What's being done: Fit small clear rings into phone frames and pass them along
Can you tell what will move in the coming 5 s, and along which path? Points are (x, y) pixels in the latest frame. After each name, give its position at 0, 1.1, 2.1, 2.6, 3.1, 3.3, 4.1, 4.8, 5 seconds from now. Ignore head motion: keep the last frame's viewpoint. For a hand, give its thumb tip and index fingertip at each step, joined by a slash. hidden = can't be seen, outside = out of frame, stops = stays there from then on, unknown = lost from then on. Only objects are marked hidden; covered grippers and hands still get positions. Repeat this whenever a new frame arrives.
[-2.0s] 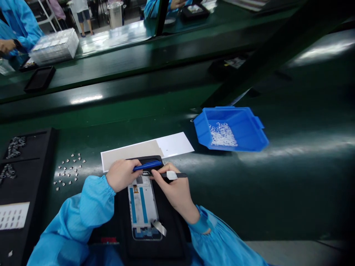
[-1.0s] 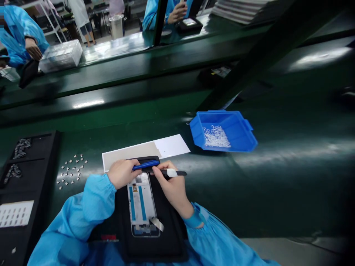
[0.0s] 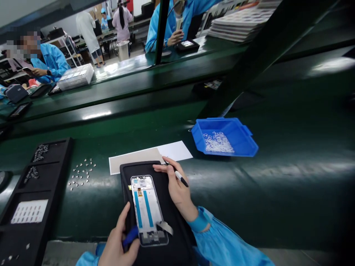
blue pen-shaped tool: (130, 238) (95, 223) (118, 116) (140, 164) (142, 158) (118, 144) (134, 117) (145, 100) (126, 122)
black tweezers with white wrap: (177, 173) (176, 170) (169, 161) (163, 163) (172, 153) (164, 156) (158, 155) (168, 151) (178, 150)
black tray with phone frame: (154, 216) (150, 225) (124, 105) (118, 107) stops
black tray with phone frame: (210, 87) (210, 87) (210, 87) (210, 87) (210, 87) (210, 87) (199, 83) (165, 101) (154, 122)
left hand: (133, 235)/(124, 202) (112, 234)/(116, 197) (124, 121)/(123, 121) (134, 165)/(141, 159) (132, 159)/(140, 152) (130, 136)/(132, 133) (200, 103)/(193, 103) (149, 107)/(146, 110) (129, 130)/(129, 129)
right hand: (169, 164)/(162, 158) (163, 163)/(156, 162) (163, 156)/(155, 153) (156, 158)/(152, 158) (167, 148)/(159, 143) (161, 154)/(153, 149) (154, 157)/(153, 149) (166, 150)/(162, 143) (174, 145)/(168, 142)

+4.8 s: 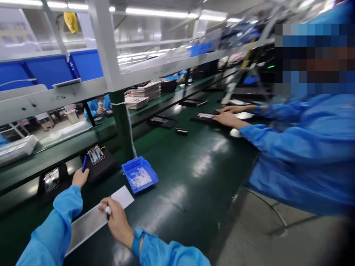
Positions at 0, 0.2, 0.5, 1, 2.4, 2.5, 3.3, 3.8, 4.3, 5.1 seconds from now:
blue pen-shaped tool: (84, 164) (65, 195) outside outside outside outside outside outside outside outside
black tweezers with white wrap: (108, 210) (114, 206) (114, 209) (107, 223) (111, 210) (111, 210) (81, 258) (90, 248) (89, 244) (93, 243)
black tray with phone frame: (99, 162) (87, 187) outside outside outside stops
left hand: (89, 169)/(88, 172) (68, 203)/(71, 201) outside outside outside outside outside outside outside outside
right hand: (106, 210)/(101, 205) (109, 202)/(106, 200) (105, 208)/(107, 202) (102, 230)/(97, 222) (105, 206)/(105, 207) (105, 206)/(106, 207) outside/(68, 258) outside/(77, 247) (73, 261)/(78, 243) (79, 258)/(81, 240)

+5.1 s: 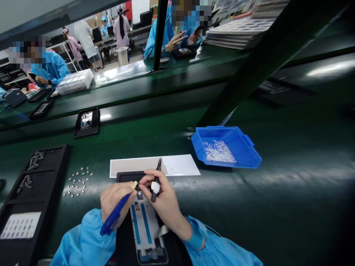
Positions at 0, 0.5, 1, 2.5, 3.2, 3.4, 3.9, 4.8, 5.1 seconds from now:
blue pen-shaped tool: (119, 208) (129, 222) (130, 223) (109, 190) (111, 191) (117, 178) (118, 179) (126, 185) (128, 185)
black tweezers with white wrap: (156, 182) (156, 182) (157, 182) (158, 184) (158, 183) (159, 182) (229, 147) (155, 183) (156, 183)
left hand: (132, 191)/(133, 191) (137, 197)/(145, 198) (137, 200)/(144, 198) (127, 184)/(123, 185) (128, 186)/(124, 186) (128, 180)/(123, 179) (132, 181)/(125, 178) (135, 186)/(134, 182) (136, 187)/(137, 183)
right hand: (141, 185)/(144, 174) (143, 185)/(144, 172) (144, 186)/(146, 173) (142, 185)/(145, 174) (146, 184)/(147, 173) (149, 183)/(149, 172) (215, 153)/(212, 142) (155, 185)/(147, 182) (155, 185)/(147, 182)

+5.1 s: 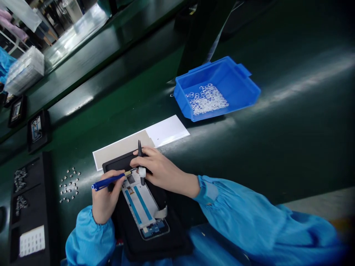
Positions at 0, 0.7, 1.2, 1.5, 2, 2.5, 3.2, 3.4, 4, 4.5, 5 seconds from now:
blue pen-shaped tool: (112, 180) (119, 182) (131, 188) (135, 188) (135, 199) (135, 199) (135, 198) (135, 199) (141, 191) (111, 211) (108, 216)
black tweezers with white wrap: (141, 164) (141, 166) (161, 157) (156, 160) (149, 166) (146, 171) (145, 173) (143, 175) (154, 160) (141, 153) (174, 143)
left hand: (121, 177)/(120, 173) (126, 176)/(126, 174) (118, 183)/(125, 175) (124, 182)/(129, 174) (121, 190)/(129, 188) (121, 189)/(129, 188) (122, 189)/(129, 188) (120, 190)/(129, 186) (126, 187)/(131, 175) (109, 204)/(107, 188) (120, 222)/(115, 195)
right hand: (141, 166)/(131, 168) (143, 167)/(131, 169) (147, 155)/(136, 151) (142, 158)/(136, 159) (135, 170)/(139, 170) (134, 173)/(138, 175) (134, 174)/(136, 177) (133, 175)/(135, 179) (139, 161)/(138, 161) (138, 158)/(131, 156) (155, 137)/(154, 134)

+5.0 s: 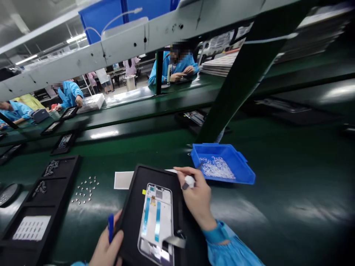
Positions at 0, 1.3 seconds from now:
blue pen-shaped tool: (111, 228) (175, 134)
black tweezers with white wrap: (188, 182) (153, 194)
black tray with phone frame: (154, 220) (127, 128)
left hand: (124, 236)/(121, 214) (175, 138)/(171, 135)
right hand: (175, 172)/(174, 171) (147, 192)/(142, 189)

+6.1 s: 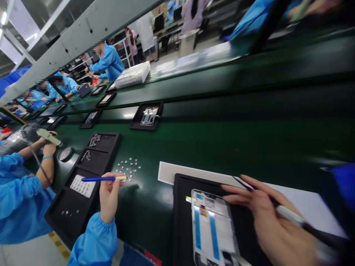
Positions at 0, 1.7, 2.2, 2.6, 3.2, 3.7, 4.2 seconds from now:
blue pen-shaped tool: (104, 179) (188, 198) (180, 181) (180, 179) (184, 183) (192, 192) (199, 199)
black tweezers with white wrap: hidden (255, 213) (257, 213) outside (321, 216) (238, 211) (242, 211)
left hand: (118, 177)/(114, 176) (213, 202)/(205, 197) (203, 191)/(191, 185) (206, 192)/(187, 181) (199, 191)/(196, 187) (206, 199)/(207, 197) (211, 205)/(215, 204)

